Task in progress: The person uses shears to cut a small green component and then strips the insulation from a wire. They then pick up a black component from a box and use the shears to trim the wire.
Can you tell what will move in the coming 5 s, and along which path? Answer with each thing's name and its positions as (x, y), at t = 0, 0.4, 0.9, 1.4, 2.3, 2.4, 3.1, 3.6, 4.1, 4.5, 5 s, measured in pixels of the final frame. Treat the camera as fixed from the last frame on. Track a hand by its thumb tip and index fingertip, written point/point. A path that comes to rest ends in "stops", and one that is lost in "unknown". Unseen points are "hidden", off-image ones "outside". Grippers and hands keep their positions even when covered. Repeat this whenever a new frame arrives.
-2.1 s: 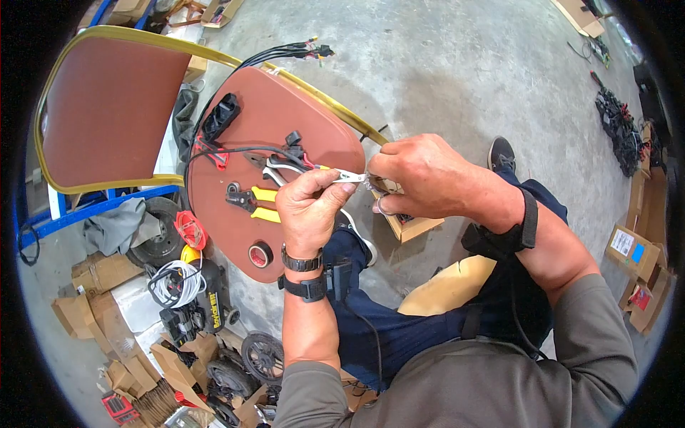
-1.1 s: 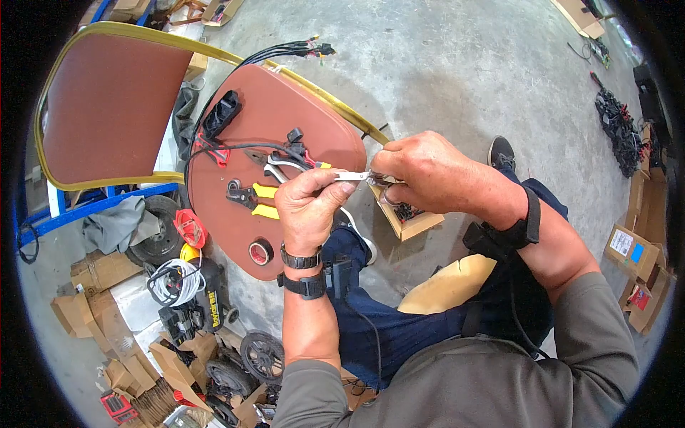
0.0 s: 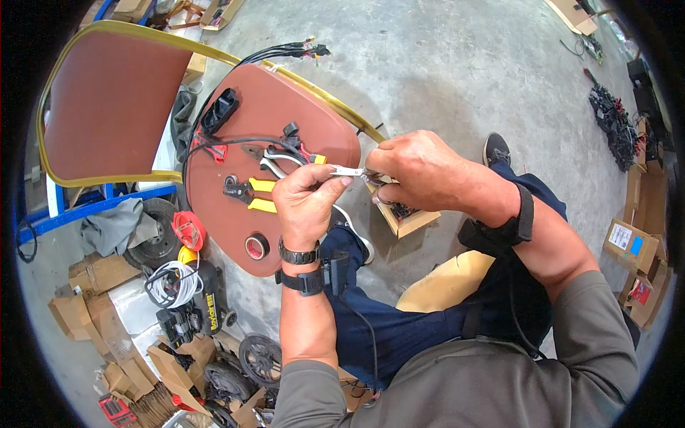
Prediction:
small metal scissors: (364, 172) (365, 171) (379, 159) (366, 147) (354, 126) (356, 126) (358, 128) (356, 128) (351, 134) stops
small green connector: hidden (334, 175) (335, 167) (323, 145) (322, 124) (324, 124) (326, 128) (311, 128) (315, 132) (327, 134) (330, 137)
left hand: (346, 179)/(338, 171) (347, 183)/(340, 171) (339, 175)/(338, 159) (328, 154)/(325, 129) (315, 130)/(317, 106) (316, 133)/(319, 108) (322, 136)/(325, 123) (308, 138)/(312, 122) (307, 139)/(313, 127) (319, 143)/(324, 129) (328, 145)/(327, 131)
right hand: (388, 190)/(390, 173) (390, 185)/(392, 172) (402, 180)/(406, 162) (393, 168)/(392, 149) (374, 146)/(367, 124) (375, 145)/(368, 124) (378, 145)/(371, 126) (376, 146)/(372, 126) (370, 154)/(367, 134) (371, 159)/(370, 138) (372, 166)/(358, 132)

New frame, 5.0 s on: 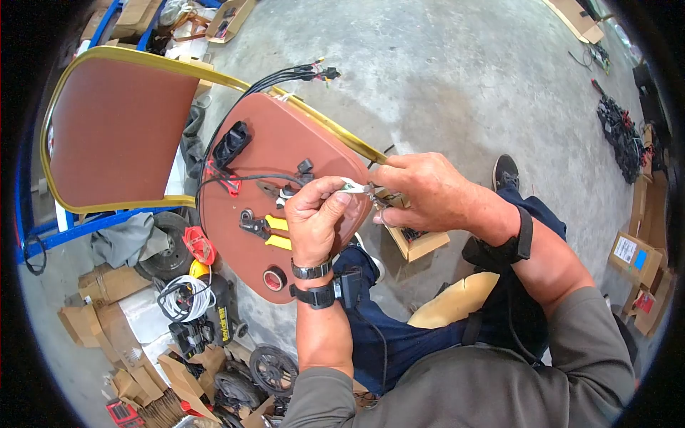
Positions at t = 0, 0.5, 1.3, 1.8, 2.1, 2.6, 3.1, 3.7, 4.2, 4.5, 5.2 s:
left hand: (345, 195)/(344, 181) (346, 196)/(345, 183) (339, 191)/(339, 180) (344, 194)/(347, 181) (350, 195)/(354, 185) (350, 197)/(353, 188) (345, 203)/(346, 193) (344, 194)/(337, 180) (348, 197)/(343, 186) (352, 205)/(350, 195) (342, 199)/(340, 187)
right hand: (387, 216)/(374, 183) (391, 214)/(385, 188) (383, 213)/(386, 194) (384, 217)/(387, 197) (389, 218)/(387, 195) (390, 222)/(389, 198) (397, 220)/(394, 201) (386, 215)/(388, 198) (385, 220)/(389, 200) stops

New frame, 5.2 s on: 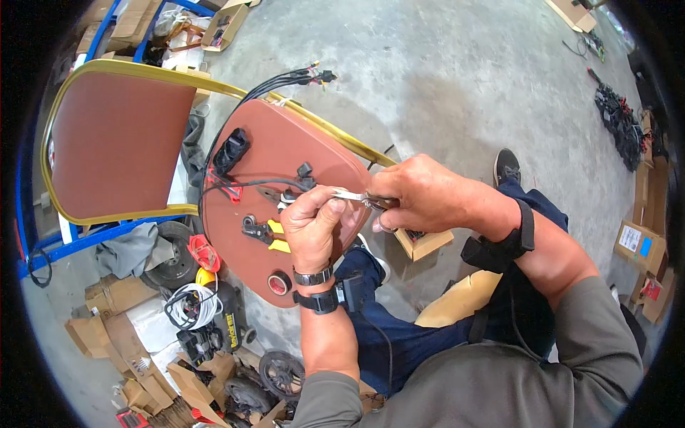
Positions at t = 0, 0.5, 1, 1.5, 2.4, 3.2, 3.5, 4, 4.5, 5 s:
small metal scissors: (364, 197) (366, 201) (367, 203) (364, 195) (374, 212) (375, 222) (377, 222) (374, 222) (376, 214) (378, 218)
small green connector: (338, 194) (342, 199) (335, 204) (336, 191) (344, 212) (346, 220) (346, 222) (347, 217) (348, 215) (351, 214)
left hand: (341, 200)/(340, 189) (345, 207)/(344, 198) (335, 211)/(342, 201) (339, 200)/(334, 186) (345, 218)/(350, 208) (345, 225)/(348, 214) (347, 228)/(351, 218) (349, 225)/(344, 213) stops
right hand: (387, 219)/(390, 203) (392, 223)/(387, 204) (392, 218)/(387, 205) (384, 218)/(384, 202) (397, 231)/(395, 214) (393, 248)/(397, 230) (396, 246)/(400, 228) (392, 247)/(398, 228) (399, 231)/(400, 217) (399, 240)/(404, 223)

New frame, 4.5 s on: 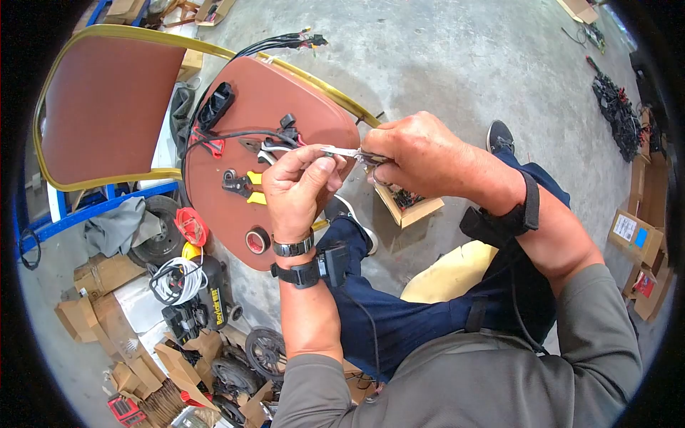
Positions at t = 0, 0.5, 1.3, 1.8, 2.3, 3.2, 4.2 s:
small metal scissors: (358, 154) (360, 158) (362, 157) (365, 159) (366, 160) (370, 161) (391, 141)
small green connector: (327, 153) (331, 154) (330, 154) (333, 159) (334, 162) (340, 162) (330, 151)
left hand: (329, 164)/(328, 149) (333, 163)/(329, 154) (334, 160)/(327, 151) (338, 166)/(329, 153) (340, 170)/(331, 157) (345, 170)/(341, 161) (329, 159)/(329, 145)
right hand: (382, 173)/(384, 158) (382, 182)/(388, 164) (386, 179)/(389, 162) (391, 175)/(393, 160) (391, 170)/(392, 155) (394, 175)/(392, 157) (398, 163)/(398, 142)

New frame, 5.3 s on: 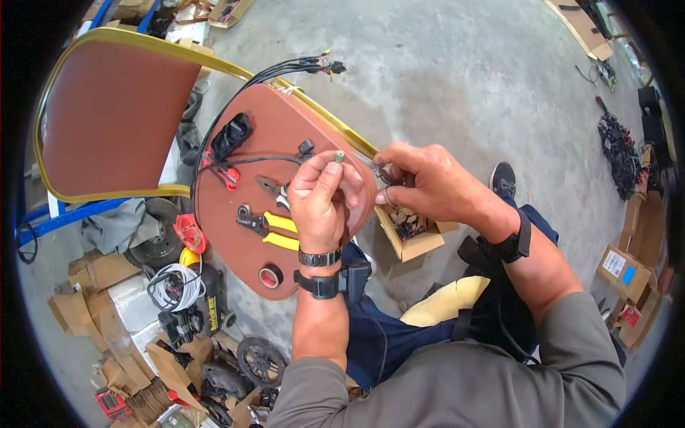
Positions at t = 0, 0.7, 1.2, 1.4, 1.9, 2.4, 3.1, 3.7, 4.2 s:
small metal scissors: (380, 172) (369, 179) (368, 186) (369, 185) (366, 191) (364, 192) (366, 201) stops
small green connector: (339, 156) (339, 161) (325, 165) (327, 166) (329, 174) (331, 177) (327, 176) stops
left hand: (333, 163)/(340, 155) (336, 170)/(340, 157) (329, 173)/(324, 150) (329, 176)/(325, 152) (328, 180)/(324, 161) (328, 183)/(327, 162) (321, 181)/(329, 165) (314, 183)/(331, 170) (320, 188)/(340, 177)
right hand: (392, 196)/(383, 167) (382, 207)/(374, 178) (384, 215)/(376, 185) (385, 216)/(376, 185) (385, 219)/(382, 195) (382, 219)/(378, 195) (372, 226)/(359, 214) (369, 225)/(356, 216) (370, 230)/(357, 221)

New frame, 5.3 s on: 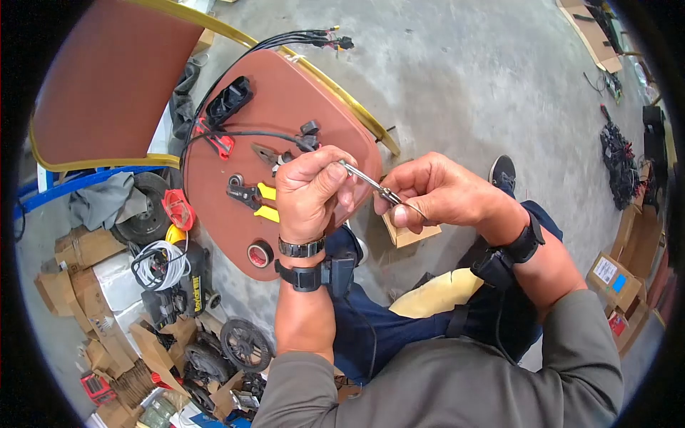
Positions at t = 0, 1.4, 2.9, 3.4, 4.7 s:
small metal scissors: (383, 192) (373, 185) (383, 195) (368, 192) (375, 190)
small green connector: (341, 163) (335, 146) (342, 163) (331, 154) (337, 156)
left hand: (334, 166)/(351, 160) (325, 149)/(352, 150) (332, 164)/(353, 165) (323, 162)/(347, 154) (331, 160)/(351, 157)
right hand: (392, 218)/(378, 212) (377, 214)/(364, 212) (392, 221)/(393, 227) (375, 218)/(367, 218) (381, 219)/(375, 222)

